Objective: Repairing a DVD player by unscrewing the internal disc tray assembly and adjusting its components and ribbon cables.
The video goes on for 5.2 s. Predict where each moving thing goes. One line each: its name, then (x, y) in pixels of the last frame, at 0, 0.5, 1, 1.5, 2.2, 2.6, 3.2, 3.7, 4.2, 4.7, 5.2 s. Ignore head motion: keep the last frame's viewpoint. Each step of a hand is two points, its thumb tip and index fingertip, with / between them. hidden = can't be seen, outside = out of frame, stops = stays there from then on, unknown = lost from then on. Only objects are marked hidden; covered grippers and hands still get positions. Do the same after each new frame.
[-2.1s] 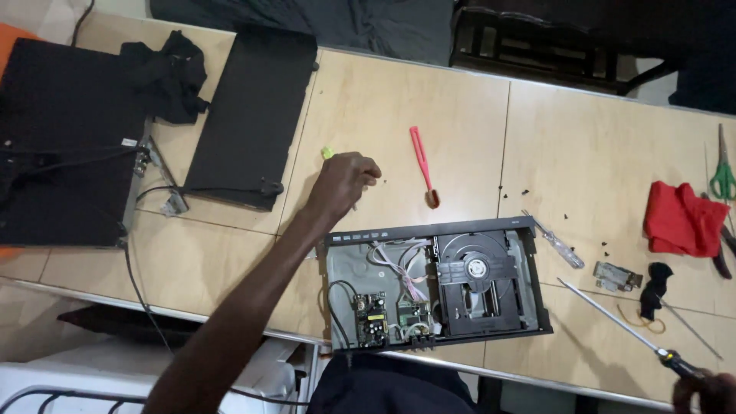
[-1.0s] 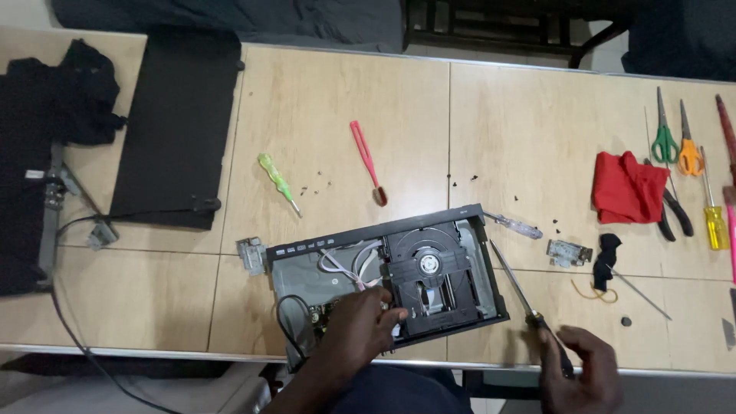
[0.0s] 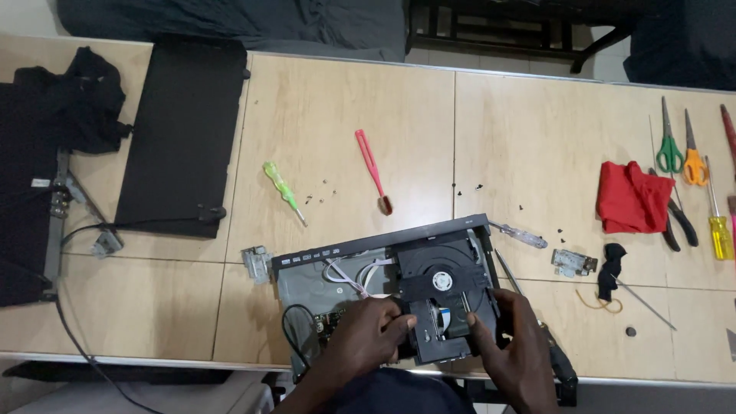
black disc tray assembly: (444, 298) (446, 308) (422, 301) (326, 320) (314, 324) (312, 320) (314, 318) (298, 317) stops
thin wire cable with white plug: hidden hidden hidden hidden (358, 307) (352, 311) (350, 309) (357, 308) (383, 299) (393, 299) (386, 309)
left hand: (417, 317)/(397, 341) (408, 326)/(396, 344) (385, 327)/(393, 332) (324, 323)/(333, 322) (283, 316)/(295, 299) (281, 310)/(296, 291) (283, 302)/(293, 291) (268, 299)/(286, 308) (263, 303)/(280, 289) (262, 302)/(278, 296) (259, 303)/(267, 294)
right hand: (472, 316)/(487, 296) (471, 338)/(502, 315) (455, 333)/(476, 308) (333, 374)/(328, 363) (375, 313)/(376, 294) (351, 319)/(352, 305) (368, 312)/(359, 313) (372, 311)/(368, 310) (402, 315)/(401, 307) (401, 307)/(403, 304) (406, 324)/(403, 323)

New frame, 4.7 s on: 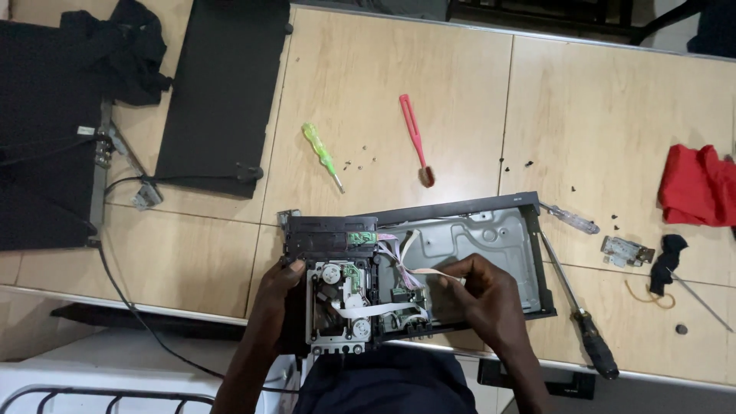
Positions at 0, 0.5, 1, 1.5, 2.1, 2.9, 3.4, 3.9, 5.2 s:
thin wire cable with white plug: (434, 273) (425, 282) (434, 283) (423, 274) (420, 274) (407, 241) (413, 263) (404, 268) (413, 248)
left hand: (300, 264)/(314, 261) (298, 264)/(303, 257) (299, 266)/(302, 257) (297, 266)/(304, 257) (298, 266)/(303, 256) (300, 269)/(305, 259) (289, 266)/(297, 260) (291, 265)/(296, 258) (308, 258)/(317, 248)
right hand: (441, 281)/(443, 278) (445, 299)/(442, 297) (447, 302)/(436, 280) (449, 289)/(442, 287) (438, 288)/(430, 273) (409, 247)/(413, 238) (411, 267)/(408, 263) (407, 267)/(394, 270) (419, 246)/(419, 249)

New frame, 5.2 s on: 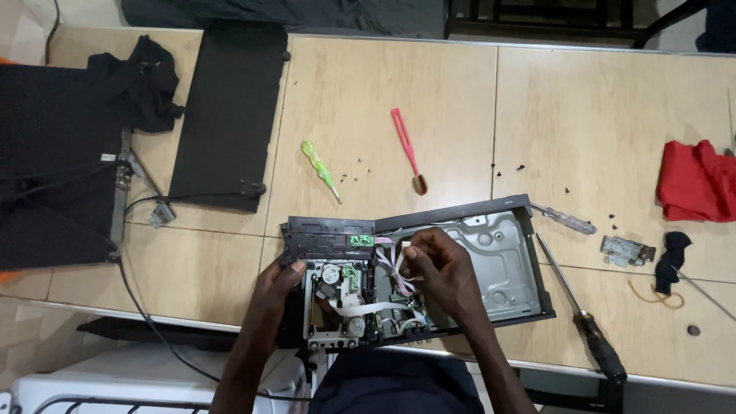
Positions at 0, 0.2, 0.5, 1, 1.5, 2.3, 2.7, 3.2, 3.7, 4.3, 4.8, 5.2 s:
black disc tray assembly: (329, 283) (329, 283) (328, 284) (324, 283) (327, 284) (326, 286) (327, 286) (332, 283) (341, 278) (347, 277) (354, 274) (357, 273)
thin wire cable with white plug: (403, 252) (402, 251) (401, 256) (407, 252) (404, 248) (408, 251) (412, 259) (389, 266) (389, 274) (381, 273) (386, 269) (394, 268)
left hand: (302, 263)/(313, 255) (301, 264)/(316, 261) (299, 263)/(313, 263) (296, 264)/(309, 265) (299, 265)/(313, 257) (297, 267)/(310, 262) (298, 267)/(312, 260) (308, 255)/(295, 255) (315, 251)/(323, 245) (321, 253)/(328, 233) (339, 250)/(343, 238) (365, 248)/(352, 241)
right hand: (408, 250)/(409, 253) (408, 247)/(408, 249) (407, 256)/(408, 257) (415, 248)/(415, 252) (408, 246)/(415, 244) (402, 257)/(406, 251) (406, 263)/(411, 258) (396, 273)/(400, 261) (397, 272)/(390, 264) (390, 274)/(386, 266) (396, 272)/(388, 263) (417, 282)/(394, 261)

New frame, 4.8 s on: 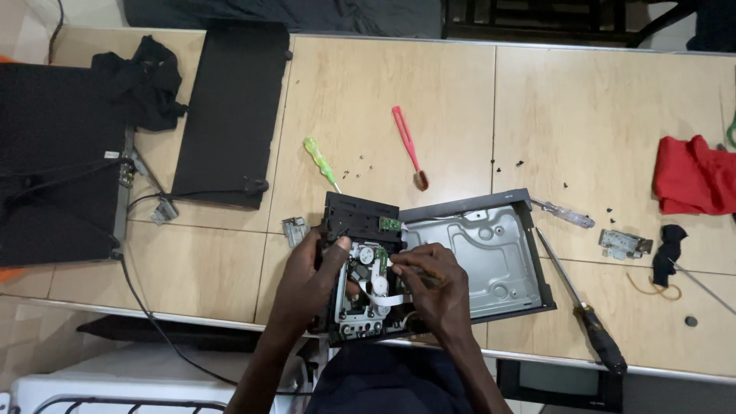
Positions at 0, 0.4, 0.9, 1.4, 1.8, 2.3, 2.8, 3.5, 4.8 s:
black disc tray assembly: (359, 267) (363, 264) (356, 264) (352, 266) (343, 271) (344, 274) (347, 272) (354, 264) (355, 267)
thin wire cable with white plug: (390, 262) (398, 262) (406, 258) (407, 253) (397, 263) (389, 265) (381, 264) (385, 259) (400, 261)
left hand: (345, 242)/(347, 233) (372, 237)/(357, 233) (358, 240)/(345, 242) (349, 241)/(339, 235) (321, 245)/(330, 241) (320, 248)/(317, 227) (325, 247)/(314, 235) (333, 243)/(334, 229) (332, 246)/(328, 237)
right hand: (400, 265)/(392, 256) (421, 275)/(397, 255) (431, 261)/(417, 255) (408, 262)/(413, 259) (399, 270)/(403, 269) (393, 270)/(392, 258) (388, 269)/(385, 266) (398, 271)/(386, 258) (408, 260)/(403, 261)

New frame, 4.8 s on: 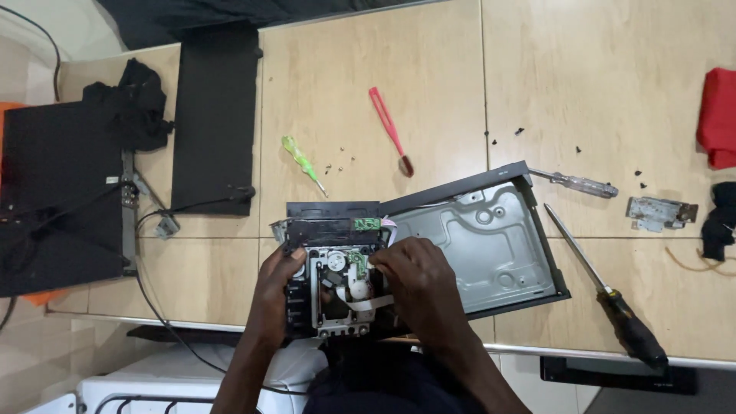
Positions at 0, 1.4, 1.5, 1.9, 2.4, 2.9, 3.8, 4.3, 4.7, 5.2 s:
black disc tray assembly: (332, 270) (341, 291) (339, 291) (337, 289) (332, 285) (329, 279) (333, 275) (334, 277) (333, 275) (341, 275)
thin wire cable with white plug: (371, 263) (394, 267) (394, 267) (392, 271) (389, 267) (379, 269) (369, 265) (372, 265) stops
left hand: (301, 253)/(306, 241) (308, 260)/(325, 261) (307, 260)/(322, 262) (304, 260)/(325, 267) (296, 261)/(313, 266) (294, 265)/(305, 248) (304, 259)/(313, 242) (300, 259)/(309, 248) (301, 257)/(310, 246) (319, 260)/(323, 255)
right hand: (379, 261)/(376, 262) (403, 266)/(397, 264) (405, 266)/(399, 264) (400, 268)/(397, 260) (395, 269)/(396, 269) (384, 272)/(390, 273) (384, 270)/(375, 266) (396, 273)/(375, 265) (394, 270)/(375, 259) (389, 270)/(380, 264)

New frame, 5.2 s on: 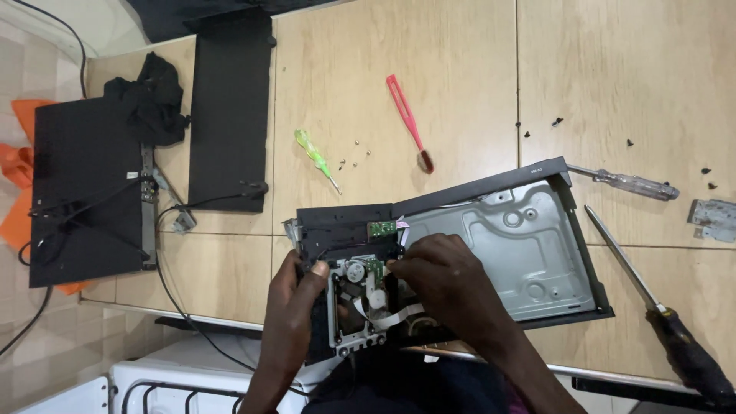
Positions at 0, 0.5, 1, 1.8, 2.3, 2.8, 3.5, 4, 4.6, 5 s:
black disc tray assembly: (348, 281) (349, 279) (349, 281) (349, 276) (350, 277) (350, 277) (357, 272) (350, 275) (324, 291) (309, 297)
thin wire cable with white plug: (386, 267) (385, 266) (387, 267) hidden hidden hidden (395, 264) (396, 262) (414, 259) (406, 242)
left hand: (324, 265)/(331, 258) (330, 265)/(336, 263) (312, 264)/(316, 246) (313, 258)/(323, 269) (317, 259)/(331, 266) (311, 257)/(327, 273) (328, 253)/(341, 255) (323, 258)/(333, 247) (298, 276)/(307, 273) (281, 283)/(294, 278)
right hand: (402, 275)/(392, 268) (401, 277)/(388, 268) (398, 270)/(391, 267) (417, 280)/(393, 262) (418, 276)/(396, 264) (404, 284)/(391, 267) (410, 275)/(404, 267) (419, 269)/(412, 269) (404, 258)/(398, 258) (404, 241)/(404, 242)

